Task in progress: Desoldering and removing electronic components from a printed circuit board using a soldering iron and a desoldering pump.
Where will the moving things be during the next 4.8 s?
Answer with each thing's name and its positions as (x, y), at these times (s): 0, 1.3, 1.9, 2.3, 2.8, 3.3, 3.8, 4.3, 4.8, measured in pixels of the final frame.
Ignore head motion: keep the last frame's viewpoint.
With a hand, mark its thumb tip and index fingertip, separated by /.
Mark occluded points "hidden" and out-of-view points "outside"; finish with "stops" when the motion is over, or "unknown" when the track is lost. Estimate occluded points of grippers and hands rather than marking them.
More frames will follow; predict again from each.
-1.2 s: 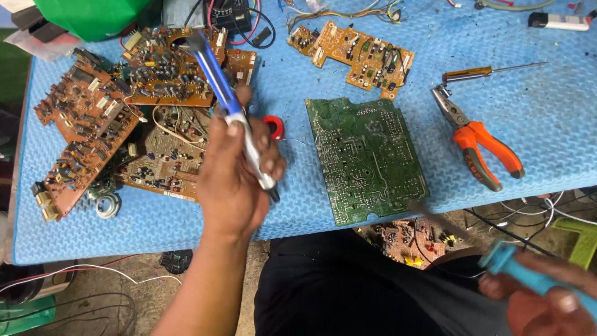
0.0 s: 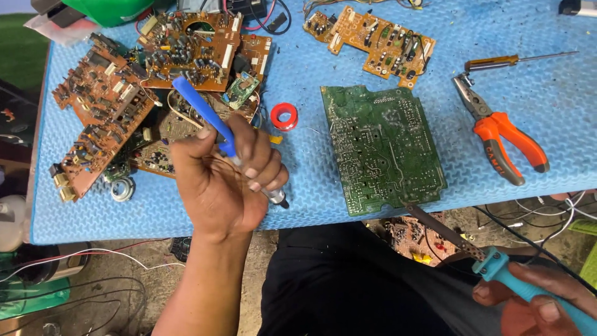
blue and silver desoldering pump: (233, 152) (301, 161) (301, 162) (303, 133) (339, 128) (376, 133) (391, 137) (258, 131) (286, 136)
soldering iron with turquoise handle: (496, 267) (454, 260) (451, 261) (451, 259) (451, 259) (449, 258) (452, 260) (460, 262) (450, 261)
left hand: (208, 132)/(240, 164) (307, 153)/(312, 125) (305, 154)/(312, 127) (303, 128)/(312, 96) (345, 122)/(351, 86) (389, 149)/(398, 96) (398, 147)/(411, 104) (198, 88)/(262, 150) (272, 109)/(309, 107)
right hand: (534, 298)/(521, 264) (482, 293)/(463, 255) (477, 296)/(461, 258) (475, 289)/(463, 256) (477, 291)/(462, 255) (477, 292)/(462, 256) (483, 292)/(467, 257) (491, 295)/(474, 256) (479, 293)/(463, 255)

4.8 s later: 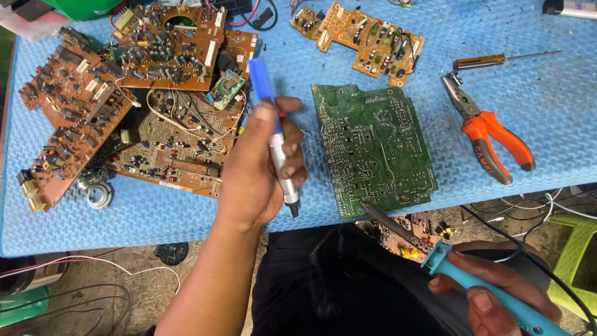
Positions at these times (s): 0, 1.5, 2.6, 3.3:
blue and silver desoldering pump: (274, 138) (285, 147) (313, 140) (379, 144)
left hand: (259, 110)/(299, 108) (290, 139)/(301, 106) (322, 139)/(324, 102) (400, 157)/(403, 105)

